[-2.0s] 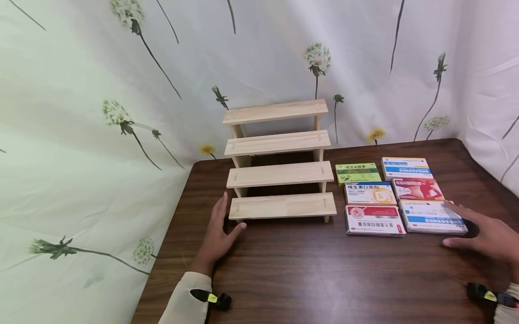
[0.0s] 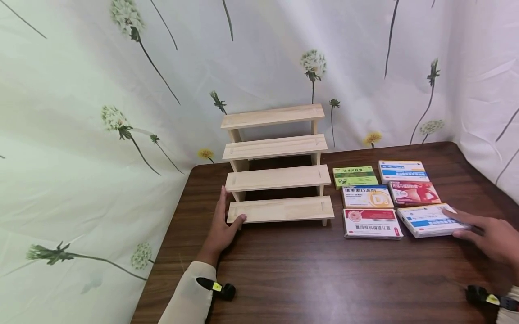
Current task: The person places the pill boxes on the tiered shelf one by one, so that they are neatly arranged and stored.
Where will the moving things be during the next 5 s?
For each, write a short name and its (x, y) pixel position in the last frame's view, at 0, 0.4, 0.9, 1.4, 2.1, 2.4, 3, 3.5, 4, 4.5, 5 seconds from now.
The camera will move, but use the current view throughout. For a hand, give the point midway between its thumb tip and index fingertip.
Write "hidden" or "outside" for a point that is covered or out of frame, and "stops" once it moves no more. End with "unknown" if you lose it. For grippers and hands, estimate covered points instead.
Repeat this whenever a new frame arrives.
white pill box with blue stripe: (433, 221) (436, 223) (440, 220) (429, 198) (368, 147) (346, 137) (310, 117) (287, 109) (264, 111) (249, 114) (249, 116)
right hand: (438, 220) (440, 218) (447, 211) (435, 193) (375, 147) (351, 136) (317, 120) (290, 110) (264, 112) (249, 115) (247, 117)

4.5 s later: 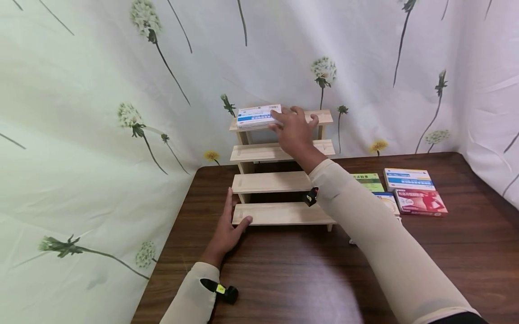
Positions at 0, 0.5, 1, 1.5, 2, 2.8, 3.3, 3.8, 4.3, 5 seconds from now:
right hand: (259, 118) (257, 121) (257, 120) (263, 119) (280, 121) (309, 142) (326, 159) (348, 169) (356, 182) (366, 201)

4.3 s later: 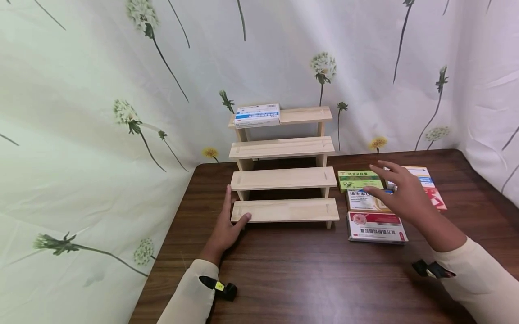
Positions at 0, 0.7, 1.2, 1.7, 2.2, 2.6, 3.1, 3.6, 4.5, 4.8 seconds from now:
white pill box with red band: (377, 228) (377, 228) (377, 228) (377, 228) (377, 228) (377, 228) (383, 227) (382, 228) (383, 231) (385, 235)
right hand: (356, 179) (365, 198) (372, 214) (375, 225) (375, 231) (376, 232) (377, 232) (378, 233) (380, 236) (381, 237)

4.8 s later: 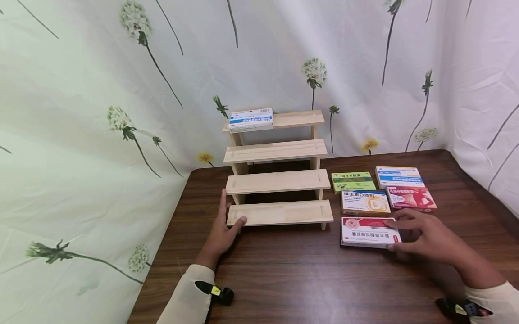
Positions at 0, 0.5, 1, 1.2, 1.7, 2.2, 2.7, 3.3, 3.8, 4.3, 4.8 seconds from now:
white pill box with red band: (371, 232) (372, 227) (375, 214) (374, 206) (372, 182) (362, 161) (352, 140) (336, 120) (321, 111) (311, 110) (303, 113)
right hand: (375, 237) (378, 232) (382, 218) (382, 210) (380, 184) (370, 163) (357, 140) (339, 120) (324, 110) (315, 108) (306, 110)

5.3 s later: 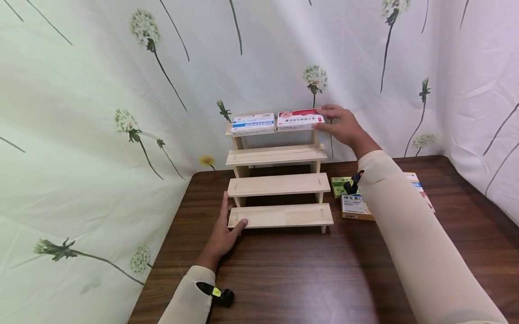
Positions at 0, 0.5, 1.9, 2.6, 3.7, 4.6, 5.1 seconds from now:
right hand: (304, 117) (304, 118) (319, 125) (339, 142) (375, 169) (395, 185) (403, 190)

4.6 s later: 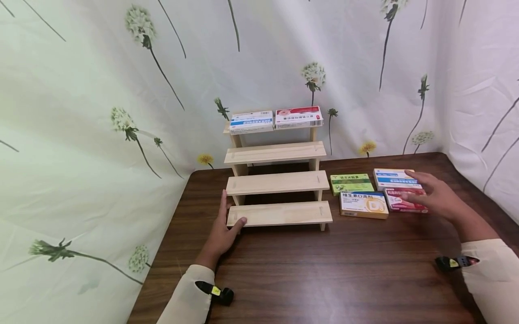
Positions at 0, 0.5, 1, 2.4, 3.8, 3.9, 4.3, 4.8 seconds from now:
red pill box: (406, 201) (406, 201) (406, 201) (406, 201) (412, 200) (412, 200) (414, 199) (417, 197)
right hand: (393, 182) (402, 187) (408, 194) (409, 201) (412, 198) stops

